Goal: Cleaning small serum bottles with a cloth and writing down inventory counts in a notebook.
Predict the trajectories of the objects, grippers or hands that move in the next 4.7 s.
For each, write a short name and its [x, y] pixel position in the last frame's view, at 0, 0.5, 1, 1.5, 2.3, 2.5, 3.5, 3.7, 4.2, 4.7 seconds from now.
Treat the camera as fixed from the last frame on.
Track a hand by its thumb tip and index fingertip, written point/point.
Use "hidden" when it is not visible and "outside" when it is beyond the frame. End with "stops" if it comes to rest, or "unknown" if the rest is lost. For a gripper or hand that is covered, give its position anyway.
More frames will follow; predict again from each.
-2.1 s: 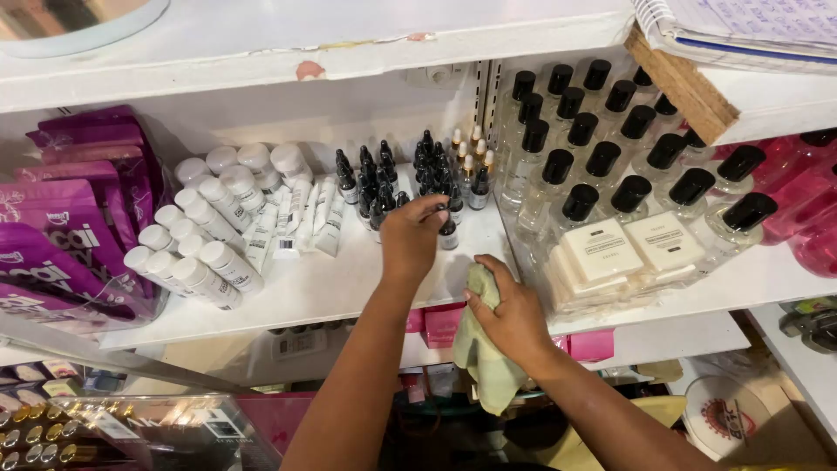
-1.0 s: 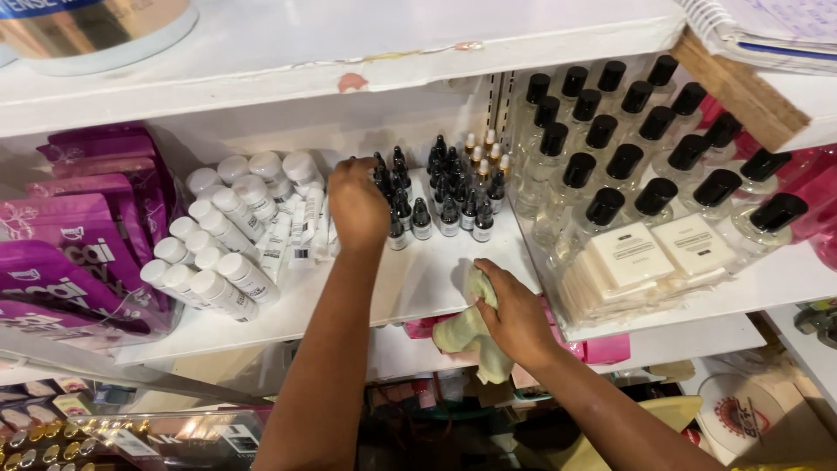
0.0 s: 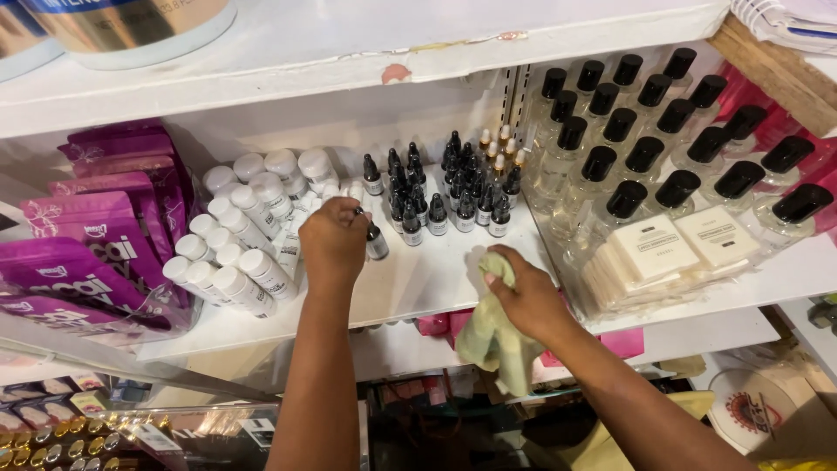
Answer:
light green cloth: [494, 330] [477, 317] [512, 402] [524, 387] [524, 372] [517, 366] [497, 332] [496, 335] [497, 326] [516, 329]
small black-capped dropper bottle: [374, 238] [461, 285] [478, 289] [496, 293] [474, 250] [488, 235] stops
small black-capped dropper bottle: [371, 175] [371, 175] [371, 175] [371, 175] [371, 175] [371, 175] [371, 175] [378, 178] [374, 193] [435, 260]
left hand: [368, 214]/[356, 206] [468, 277]/[467, 271] [485, 284]/[485, 286] [469, 272]/[481, 272] [458, 226]/[457, 214] [475, 217]/[474, 203] [364, 179]/[353, 149] [371, 188]/[378, 163] [357, 179]/[361, 173] [426, 242]/[420, 223]
right hand: [488, 276]/[492, 248] [475, 321]/[492, 248] [493, 339]/[502, 264] [509, 306]/[499, 270] [503, 320]/[503, 281] [506, 319]/[504, 279] [496, 291]/[497, 254] [494, 289]/[495, 252] [498, 285]/[501, 249] [542, 290]/[551, 249]

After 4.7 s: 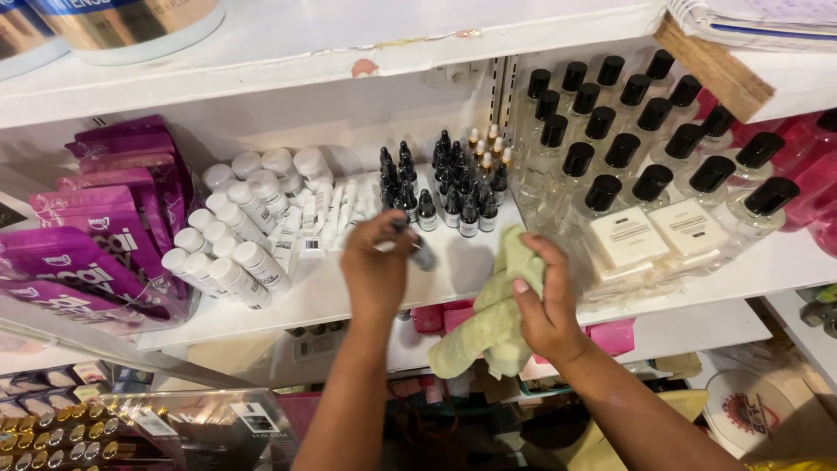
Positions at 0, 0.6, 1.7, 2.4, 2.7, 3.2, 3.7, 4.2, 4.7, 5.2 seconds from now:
light green cloth: [494, 314] [518, 362] [468, 373] [497, 363] [492, 370] [484, 357] [492, 359] [486, 363] [477, 351] [486, 365]
small black-capped dropper bottle: [417, 249] [500, 283] [464, 272] [439, 235] [444, 236] [454, 230] stops
bunch of black-capped dropper bottles: [407, 204] [407, 204] [407, 204] [407, 204] [407, 204] [407, 204] [418, 203] [393, 197] [387, 217] [388, 214]
left hand: [411, 233]/[405, 215] [504, 291]/[509, 273] [450, 264]/[462, 250] [434, 227]/[433, 208] [438, 231]/[435, 204] [421, 223]/[391, 184] [434, 217]/[418, 196] [409, 219]/[395, 196] [415, 223]/[357, 201] [410, 216]/[369, 198]
right hand: [520, 277]/[528, 238] [507, 317]/[488, 275] [473, 334]/[473, 270] [482, 325]/[484, 270] [477, 327]/[478, 273] [471, 329]/[469, 271] [473, 328]/[468, 274] [470, 330]/[463, 277] [467, 326]/[460, 271] [475, 333]/[468, 279]

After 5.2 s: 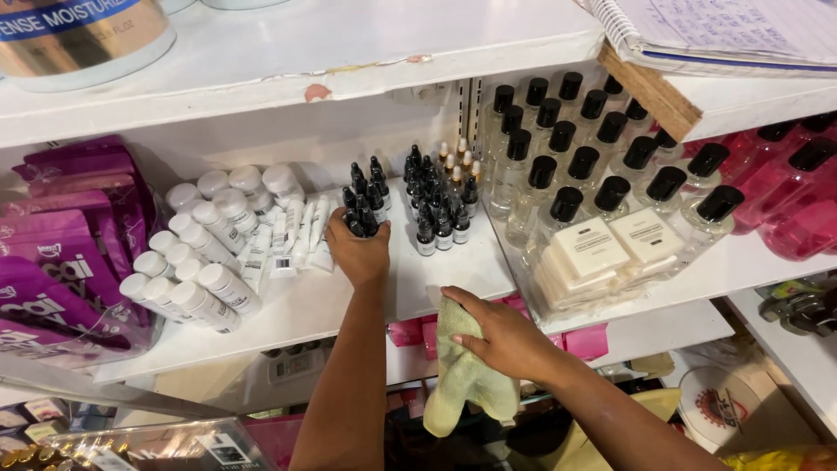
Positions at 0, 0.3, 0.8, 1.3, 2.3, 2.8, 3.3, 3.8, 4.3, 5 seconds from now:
light green cloth: [464, 372] [467, 368] [453, 374] [455, 381] [450, 380] [447, 383] [452, 374] [518, 308] [641, 175] [654, 169]
bunch of black-capped dropper bottles: [362, 224] [363, 227] [351, 247] [331, 270] [315, 287] [321, 278] [334, 288] stops
left hand: [387, 224]/[344, 207] [383, 232]/[350, 214] [370, 249]/[343, 241] [351, 270]/[318, 256] [355, 284]/[267, 269] [355, 272]/[271, 265] [362, 278]/[286, 276] [519, 358]/[478, 266] [561, 191]/[570, 134] [772, 273]/[721, 177]
right hand: [453, 340]/[444, 287] [449, 340]/[439, 287] [440, 346]/[430, 292] [439, 350]/[429, 296] [432, 352]/[420, 298] [430, 352]/[420, 299] [436, 346]/[424, 291] [544, 263]/[555, 211] [776, 150]/[782, 121] outside

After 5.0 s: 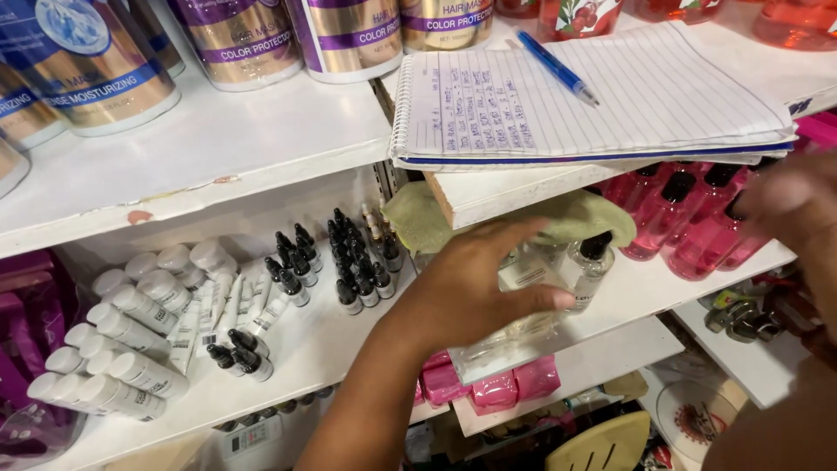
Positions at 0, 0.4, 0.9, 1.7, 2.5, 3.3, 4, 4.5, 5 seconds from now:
spiral notebook: [582, 98] [582, 98] [494, 122] [422, 381] [431, 387] [437, 384] [441, 382] stops
blue pen: [557, 67] [545, 56] [529, 121] [403, 196] [421, 296] [417, 314] [422, 316] [428, 306] [432, 312]
left hand: [572, 307]/[545, 221] [446, 201]/[445, 245] [369, 155]/[396, 192] [244, 333]/[279, 316] [352, 402]/[359, 338] [367, 426]/[363, 377] [371, 419]/[372, 359] [376, 417]/[375, 373] [379, 415]/[386, 342]
right hand: [760, 185]/[734, 212] [571, 85]/[564, 79] [600, 143]/[582, 117] [444, 270]/[414, 259] [376, 283]/[347, 325] [328, 363]/[375, 369] [337, 353]/[379, 361] [338, 343]/[382, 354] [342, 345]/[385, 351]

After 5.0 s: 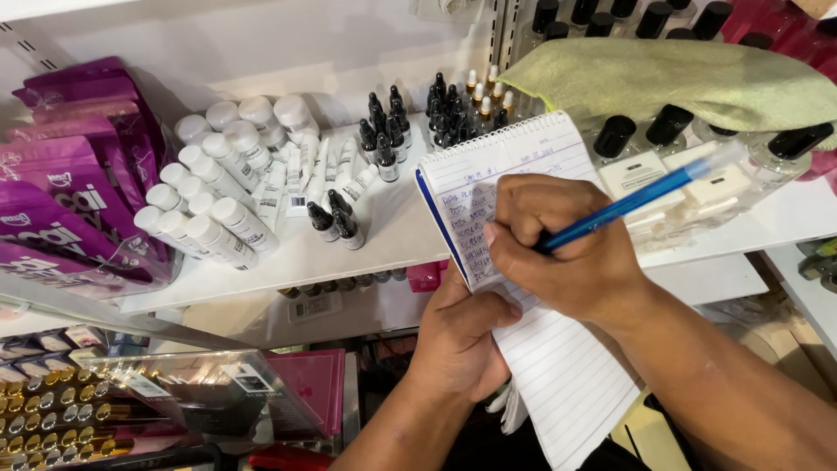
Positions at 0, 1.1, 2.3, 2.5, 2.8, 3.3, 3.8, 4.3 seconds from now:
blue pen: [628, 203] [621, 187] [641, 187] [646, 196] [651, 193] [659, 200] [669, 194] [639, 194]
left hand: [508, 315]/[521, 239] [504, 316]/[516, 235] [503, 321]/[513, 232] [502, 320]/[512, 233] [502, 320]/[512, 233] [502, 320]/[512, 230] [504, 324]/[515, 233] [491, 333]/[511, 248]
right hand: [489, 233]/[552, 244] [493, 230]/[553, 243] [504, 222]/[563, 239] [504, 224]/[563, 241] [506, 226]/[573, 245] [514, 222]/[577, 242] [519, 220]/[582, 242] [529, 226]/[583, 240]

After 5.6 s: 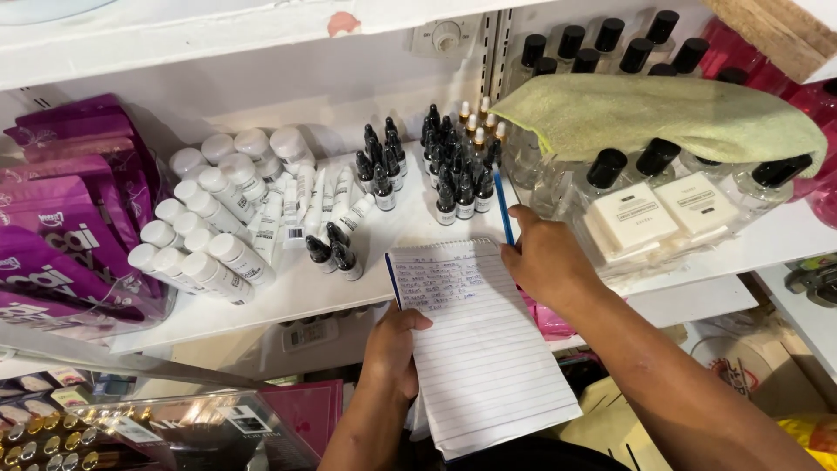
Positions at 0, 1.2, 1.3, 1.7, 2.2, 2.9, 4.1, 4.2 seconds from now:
blue pen: [502, 207] [485, 197] [485, 197] [460, 187] [468, 159] [445, 152] [562, 252] [557, 239]
left hand: [425, 320]/[433, 287] [423, 314]/[431, 281] [422, 314]/[432, 280] [420, 315]/[429, 283] [418, 312]/[427, 277] [414, 315]/[424, 280] [434, 337]/[441, 281] [440, 343]/[443, 277]
right hand: [503, 248]/[514, 210] [490, 236]/[494, 204] [491, 233]/[493, 201] [475, 214]/[474, 191] [475, 188]/[480, 167] [453, 183]/[458, 163] [472, 256]/[491, 248] [474, 265]/[504, 259]

